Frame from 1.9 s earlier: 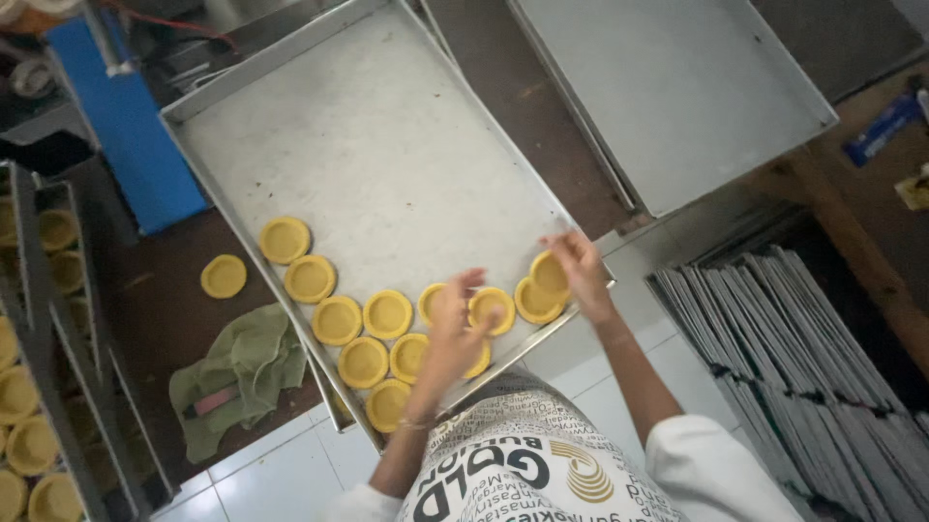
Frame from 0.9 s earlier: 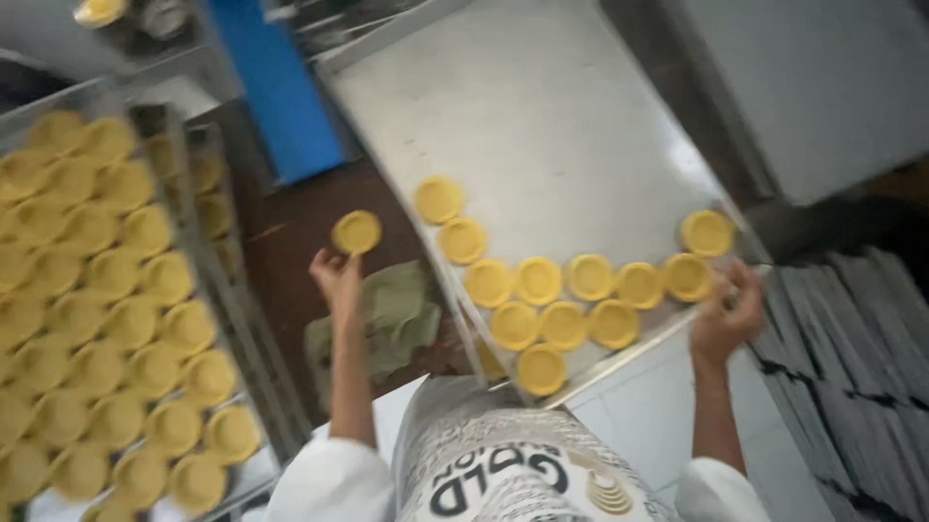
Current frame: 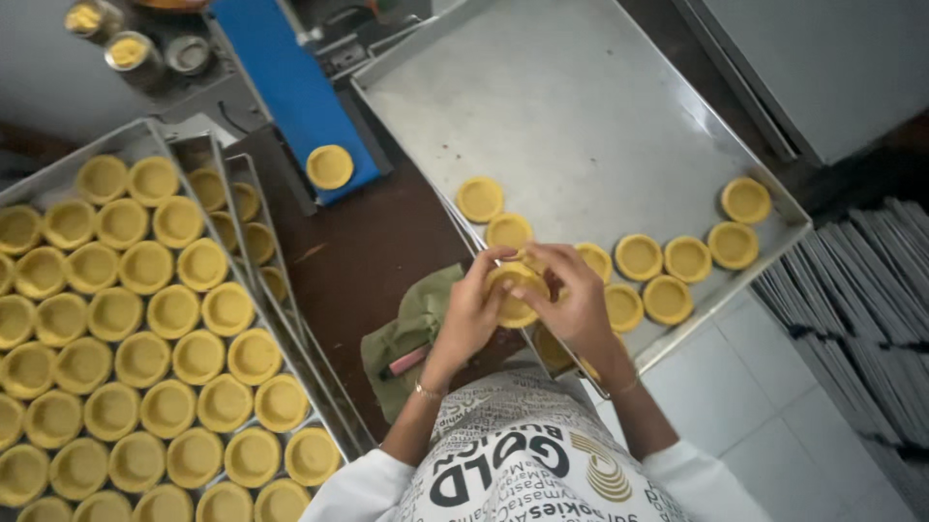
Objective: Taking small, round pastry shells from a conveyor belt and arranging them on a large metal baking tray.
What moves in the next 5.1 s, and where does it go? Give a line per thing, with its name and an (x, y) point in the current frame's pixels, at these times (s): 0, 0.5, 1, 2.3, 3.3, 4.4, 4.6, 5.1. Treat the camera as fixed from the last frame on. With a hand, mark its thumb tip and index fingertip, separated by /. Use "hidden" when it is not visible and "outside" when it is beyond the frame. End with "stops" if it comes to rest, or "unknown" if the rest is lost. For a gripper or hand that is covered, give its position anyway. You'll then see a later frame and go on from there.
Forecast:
round yellow pastry shell: (515, 293) (597, 277) (663, 312) (562, 217) (551, 227) stops
round yellow pastry shell: hidden hidden (293, 102) (293, 102) (436, 305) (631, 322) (626, 284) (606, 214)
left hand: (509, 280)/(515, 246) (594, 280)/(582, 250) (667, 342)/(674, 296) (413, 275)/(384, 262) (424, 303)/(425, 299) (622, 342)/(631, 297) (582, 287)/(562, 253) (368, 240)/(343, 246)
right hand: (510, 287)/(526, 247) (638, 276)/(639, 246) (643, 310)/(673, 238) (580, 185)/(560, 192) (520, 303)/(524, 277) (599, 307)/(594, 248) (594, 244)/(580, 234) (594, 225)/(605, 205)

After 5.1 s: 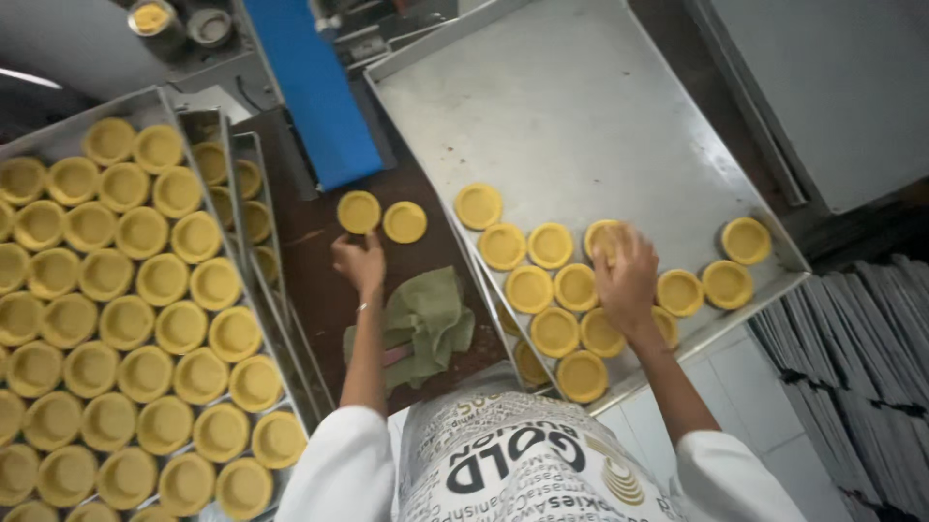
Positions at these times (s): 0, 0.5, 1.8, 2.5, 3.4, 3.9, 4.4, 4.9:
round yellow pastry shell: (404, 222) (414, 236) (636, 299) (652, 249) (652, 249) (652, 249) (652, 249) (636, 246)
round yellow pastry shell: hidden (358, 157) (358, 157) (356, 194) (563, 342) (676, 345) (711, 229) (697, 242)
left hand: (370, 233)/(344, 236) (409, 245)/(391, 237) (624, 314)/(594, 260) (380, 216)/(348, 223) (570, 348)/(565, 303) (673, 343)/(660, 302) (617, 287)/(624, 264) (648, 283)/(639, 264)
right hand: (594, 249)/(607, 230) (571, 285)/(581, 262) (626, 273)/(606, 272) (617, 288)/(633, 268) (546, 351)/(584, 280) (627, 320)/(614, 293) (717, 212)/(704, 208) (660, 285)/(658, 259)

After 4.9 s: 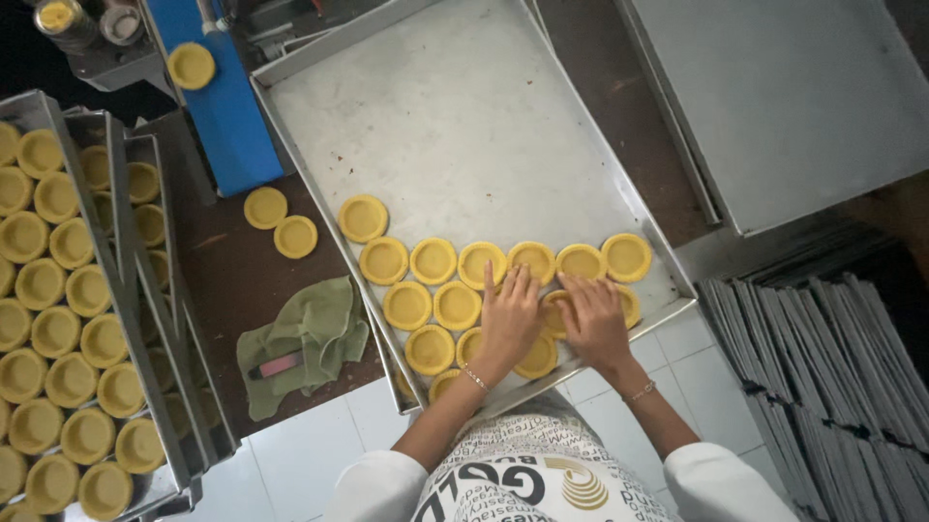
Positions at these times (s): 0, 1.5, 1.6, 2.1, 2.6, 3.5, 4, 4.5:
round yellow pastry shell: (296, 236) (296, 236) (296, 236) (314, 230) (318, 344) (402, 297) (409, 206) (409, 214)
round pastry shell in tin: (264, 207) (264, 207) (264, 207) (264, 207) (264, 207) (264, 207) (264, 207) (334, 295)
round yellow pastry shell: (190, 65) (190, 65) (190, 65) (190, 65) (190, 65) (190, 65) (190, 65) (263, 267)
left hand: (544, 301)/(536, 280) (466, 307)/(473, 281) (395, 286)/(400, 269) (317, 238)/(290, 243) (339, 355)/(343, 310) (326, 256)/(317, 242) (296, 228)/(272, 235) (332, 311)/(341, 290)
right hand: (557, 303)/(556, 276) (526, 295)/(535, 267) (501, 299)/(510, 264) (406, 305)/(414, 282) (269, 330)/(327, 258) (396, 259)/(402, 258) (406, 226)/(417, 201) (353, 290)/(357, 263)

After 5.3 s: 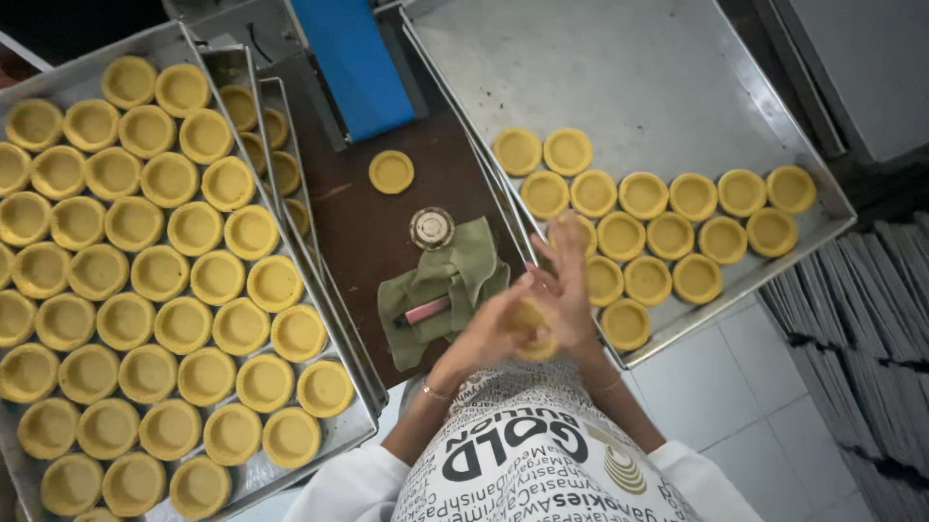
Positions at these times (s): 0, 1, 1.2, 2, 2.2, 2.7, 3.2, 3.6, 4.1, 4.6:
round pastry shell in tin: (431, 228) (431, 228) (431, 228) (431, 228) (431, 228) (431, 228) (431, 228) (431, 228) (431, 228) (429, 209)
round yellow pastry shell: (531, 331) (514, 221) (565, 192) (621, 145) stops
round yellow pastry shell: (390, 171) (390, 171) (390, 171) (469, 222) (562, 295) (576, 302) (661, 276) (690, 185) (669, 146) (669, 146)
left hand: (545, 302)/(535, 264) (533, 247)/(509, 209) (467, 159)/(445, 152) (468, 217)/(460, 207) (583, 313)/(579, 259) (573, 336)/(580, 287) (681, 274)/(631, 232) (616, 227)/(578, 206) (419, 219)/(372, 231) (436, 220)/(419, 199)
right hand: (522, 277)/(569, 217) (517, 194)/(485, 172) (570, 146)/(548, 144) (531, 250)/(554, 195) (557, 237)/(595, 173) (553, 327)/(575, 249) (670, 280)/(649, 219) (690, 142)/(682, 145) (637, 194)/(652, 161) (627, 232)/(633, 209)

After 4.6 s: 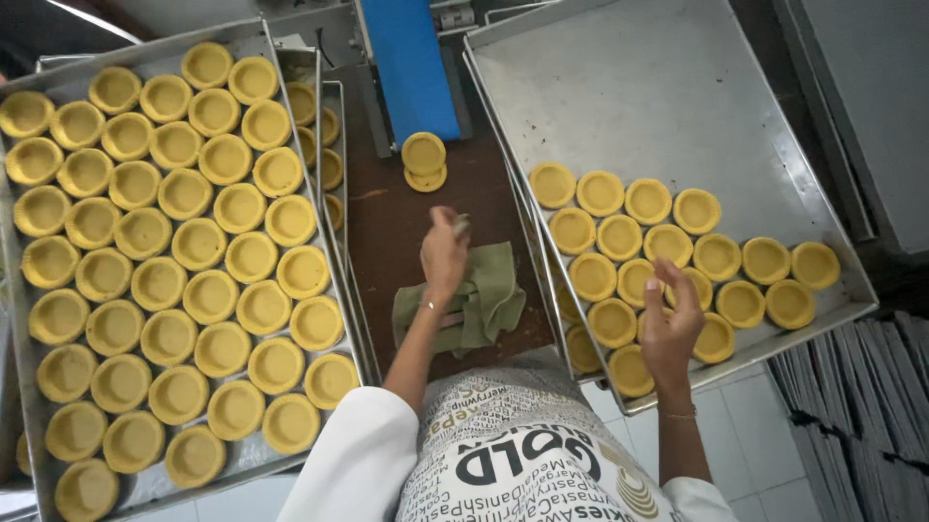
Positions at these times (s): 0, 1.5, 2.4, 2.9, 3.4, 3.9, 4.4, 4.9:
round pastry shell in tin: (457, 228) (731, 306) (752, 214) (743, 211) stops
round yellow pastry shell: (422, 151) (422, 151) (422, 151) (422, 151) (505, 259) (676, 264) (786, 270) (790, 206)
left hand: (462, 240)/(449, 217) (758, 315)/(750, 279) (562, 241)/(541, 231) (428, 178)/(401, 184) (502, 275)/(499, 261) (661, 296)/(632, 256) (797, 268)/(761, 251) (583, 289)/(570, 277)
right hand: (649, 283)/(658, 262) (716, 305)/(721, 237) (766, 206)/(774, 185) (715, 268)/(722, 248) (578, 293)/(590, 273) (641, 291)/(671, 237) (793, 228)/(748, 229) (800, 193)/(807, 174)

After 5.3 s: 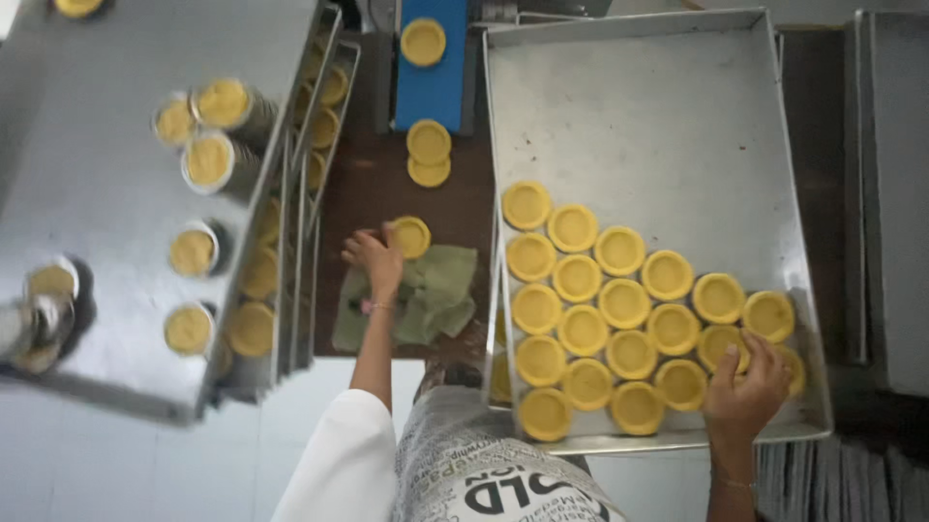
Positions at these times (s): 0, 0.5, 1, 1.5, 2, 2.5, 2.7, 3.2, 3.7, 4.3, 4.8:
round yellow pastry shell: (408, 236) (454, 292) (486, 333) (573, 359) (548, 145) (516, 154) stops
round yellow pastry shell: (428, 168) (428, 168) (428, 168) (428, 168) (428, 168) (428, 168) (428, 170) (427, 292) (465, 259) (538, 106) (502, 95)
round yellow pastry shell: (428, 141) (428, 141) (428, 141) (428, 141) (428, 141) (428, 141) (428, 141) (428, 141) (428, 141) (428, 141) (432, 212)
left hand: (386, 226)/(372, 238) (474, 312)/(474, 270) (504, 358)/(508, 307) (577, 370)/(579, 328) (482, 313)/(472, 291) (417, 195)/(398, 194) (435, 180)/(404, 172) (453, 300)/(455, 269) (490, 284)/(498, 241) (421, 206)/(394, 207) (424, 223)/(416, 211)
right hand: (734, 350)/(745, 333) (425, 310)/(493, 268) (468, 340)/(517, 286) (547, 330)/(546, 291) (569, 112)/(558, 117) (492, 230)/(498, 194) (517, 286)/(524, 256) (395, 316)/(466, 266) (449, 266)/(488, 218) (562, 85)/(559, 85) (463, 172)/(477, 144)

